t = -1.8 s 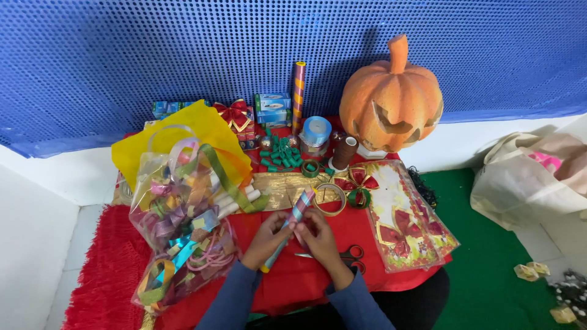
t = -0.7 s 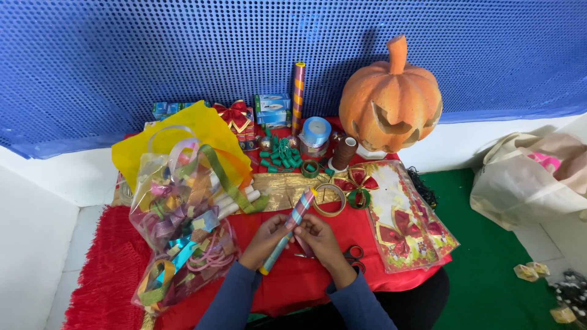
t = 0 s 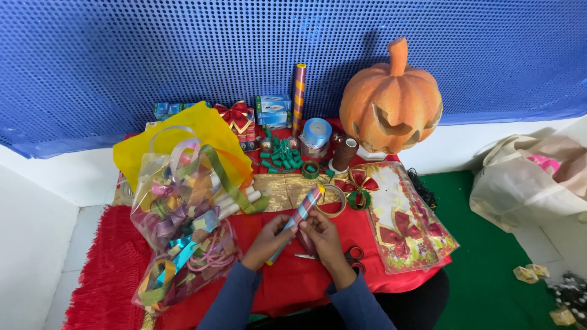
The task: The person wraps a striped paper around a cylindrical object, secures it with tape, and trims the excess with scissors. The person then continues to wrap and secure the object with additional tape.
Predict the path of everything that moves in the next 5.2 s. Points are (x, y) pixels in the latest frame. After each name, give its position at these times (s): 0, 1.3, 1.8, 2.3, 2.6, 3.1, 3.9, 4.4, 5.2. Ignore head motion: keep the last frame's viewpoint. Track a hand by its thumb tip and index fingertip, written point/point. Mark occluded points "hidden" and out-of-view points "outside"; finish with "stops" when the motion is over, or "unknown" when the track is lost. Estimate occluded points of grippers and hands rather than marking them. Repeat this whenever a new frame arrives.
left hand: (296, 226)/(296, 221) (293, 226)/(294, 222) (293, 225)/(295, 222) (291, 223)/(297, 220) (291, 223)/(299, 221) (293, 224)/(300, 223) (297, 228)/(293, 216) (294, 226)/(292, 215) (289, 222)/(290, 208)

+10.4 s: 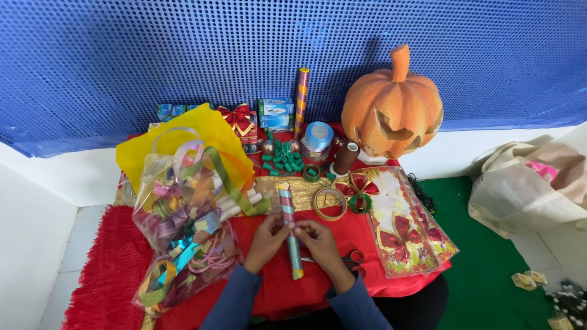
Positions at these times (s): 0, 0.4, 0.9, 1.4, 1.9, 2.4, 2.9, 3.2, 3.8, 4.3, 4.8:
blue tube with pink ribbon stripes: (291, 230) (290, 232) (293, 232) (294, 232) (292, 229) (289, 226) (278, 219) (271, 212) (273, 209) (277, 210) (278, 212)
left hand: (292, 224)/(291, 220) (286, 221)/(290, 219) (288, 231)/(293, 227) (287, 230)/(293, 227) (282, 229)/(291, 222) (280, 226)/(287, 223) (270, 220)/(276, 217) (262, 213)/(262, 215) (267, 208)/(264, 218) (274, 214)/(270, 204) (279, 219)/(273, 208)
right hand: (295, 229)/(291, 227) (300, 226)/(296, 223) (301, 228)/(295, 224) (300, 229)/(295, 223) (297, 232)/(292, 228) (300, 228)/(298, 231) (300, 228)/(292, 231) (296, 232)/(287, 229) (285, 243)/(281, 247) (302, 227)/(293, 227) (316, 217)/(301, 214)

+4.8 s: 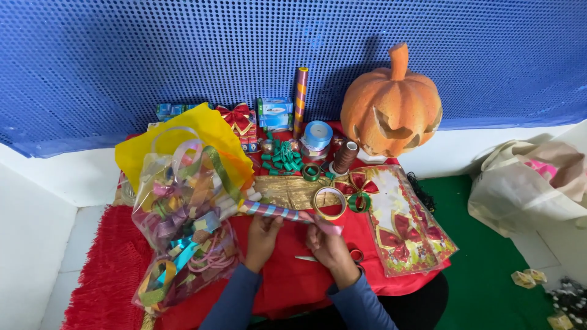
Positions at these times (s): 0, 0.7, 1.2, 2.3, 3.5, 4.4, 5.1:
left hand: (279, 218)/(273, 208) (274, 216)/(267, 203) (265, 208)/(256, 201) (271, 211)/(265, 205) (268, 211)/(268, 205) (263, 208)/(264, 208) (268, 210)/(267, 206)
right hand: (316, 216)/(301, 213) (327, 210)/(301, 210) (334, 222)/(329, 202) (304, 224)/(310, 220) (304, 231)/(303, 213) (299, 237)/(299, 222) (300, 227)/(304, 231)

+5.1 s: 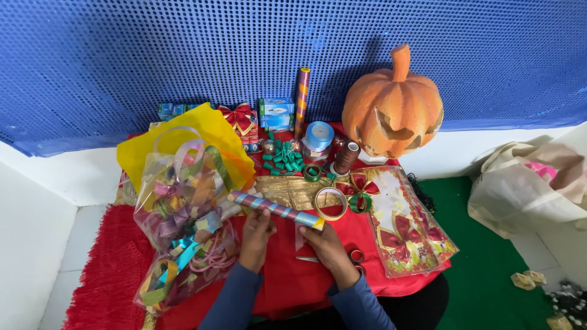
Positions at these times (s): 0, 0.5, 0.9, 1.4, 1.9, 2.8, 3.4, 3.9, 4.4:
blue tube with pink ribbon stripes: (277, 210) (278, 208) (279, 209) (278, 208) (275, 208) (271, 212) (269, 216) (272, 219) (269, 224)
left hand: (268, 210)/(267, 206) (271, 212)/(270, 211) (272, 214)/(271, 209) (271, 212)/(271, 214) (271, 213)/(270, 209) (269, 217)/(267, 211) (263, 221)/(262, 204) (287, 227)/(287, 210) (306, 234)/(299, 215)
right hand: (300, 227)/(304, 231) (305, 225)/(300, 223) (313, 221)/(302, 220) (308, 223)/(301, 216) (307, 223)/(307, 210) (303, 223)/(305, 211) (297, 227)/(302, 216) (309, 224)/(312, 219) (305, 233)/(308, 223)

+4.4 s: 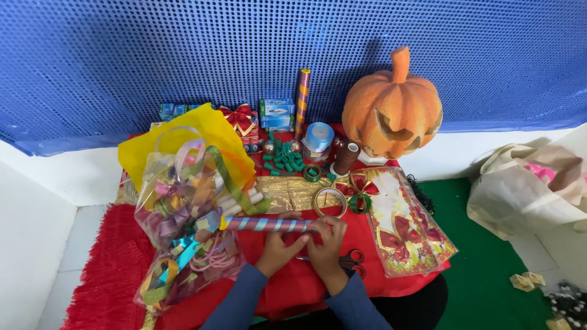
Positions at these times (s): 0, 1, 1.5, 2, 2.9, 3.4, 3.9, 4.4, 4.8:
blue tube with pink ribbon stripes: (270, 225) (261, 223) (262, 221) (261, 221) (263, 218) (258, 211) (251, 210) (257, 214) (267, 218)
roll of clear yellowish tape: (330, 204) (330, 204) (330, 204) (330, 204) (322, 208) (318, 199) (297, 210) (297, 221) (305, 226)
left hand: (306, 235)/(300, 216) (295, 228)/(292, 220) (298, 229)/(296, 220) (298, 229)/(290, 218) (292, 230)/(287, 218) (289, 226)/(286, 218) (278, 219)/(274, 209) (293, 233)/(288, 220) (298, 241)/(296, 227)
right hand: (306, 234)/(309, 224) (300, 231)/(302, 214) (303, 227)/(299, 219) (301, 225)/(297, 220) (320, 222)/(315, 214) (316, 219)/(316, 212) (298, 231)/(297, 230) (303, 234)/(294, 228) (325, 218)/(321, 213)

